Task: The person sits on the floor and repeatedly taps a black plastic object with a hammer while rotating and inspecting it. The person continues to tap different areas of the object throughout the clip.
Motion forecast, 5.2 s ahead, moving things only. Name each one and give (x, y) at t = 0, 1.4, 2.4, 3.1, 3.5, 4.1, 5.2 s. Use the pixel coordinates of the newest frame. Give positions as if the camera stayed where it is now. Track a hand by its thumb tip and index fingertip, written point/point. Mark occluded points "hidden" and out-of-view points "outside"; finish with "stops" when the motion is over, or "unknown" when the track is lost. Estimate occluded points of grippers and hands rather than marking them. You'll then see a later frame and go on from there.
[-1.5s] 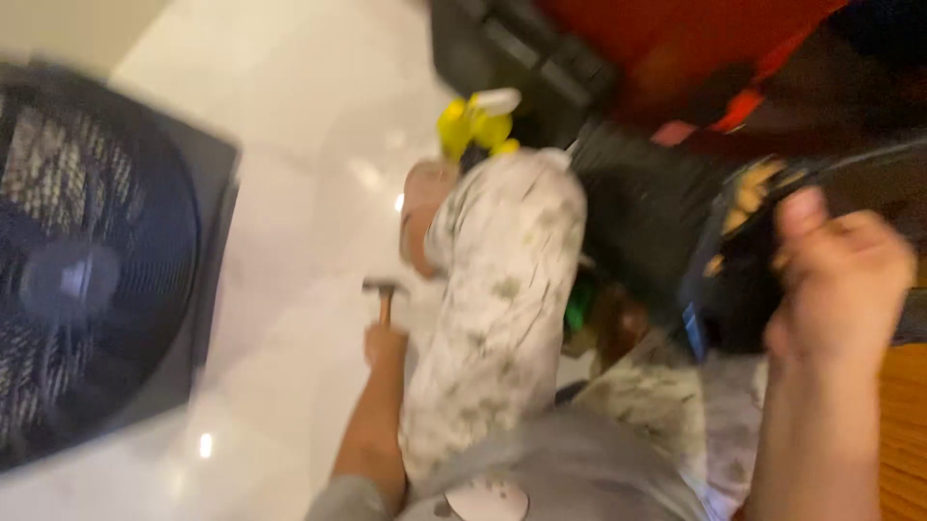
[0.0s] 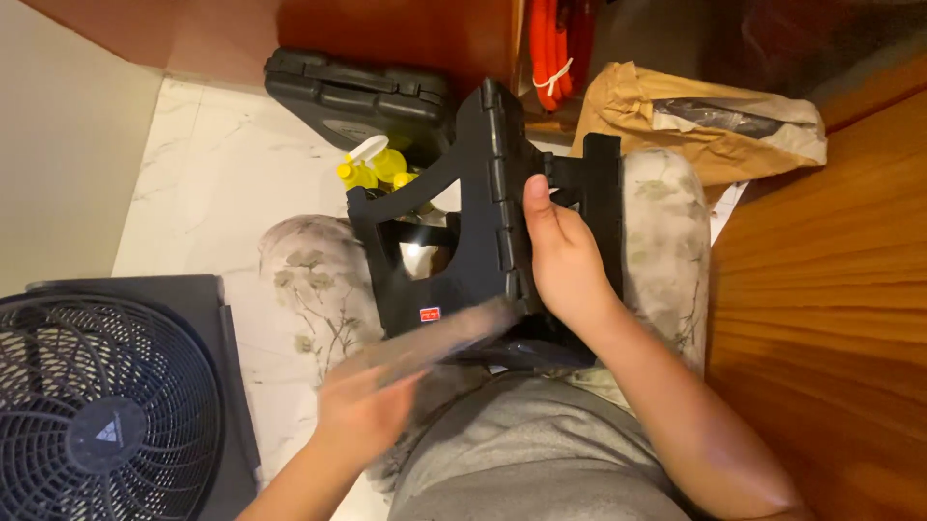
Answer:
claw hammer with wooden handle: (423, 347) (308, 292) (385, 324) (379, 320) (347, 332) (359, 364) (305, 414)
black plastic folding step stool: (485, 232) (477, 239) (424, 232) (466, 221) (472, 210) (458, 252) (459, 265)
left hand: (387, 385)/(377, 371) (325, 333)/(336, 347) (356, 375)/(345, 380) (382, 373)/(388, 374) (345, 355)/(346, 330) (350, 380)/(350, 370) (400, 367)/(387, 347)
right hand: (536, 184)/(507, 239) (534, 322)/(582, 297) (494, 278)/(527, 248) (478, 294)/(497, 248) (479, 289)/(499, 246) (518, 277)/(492, 284) (527, 283)/(509, 284)

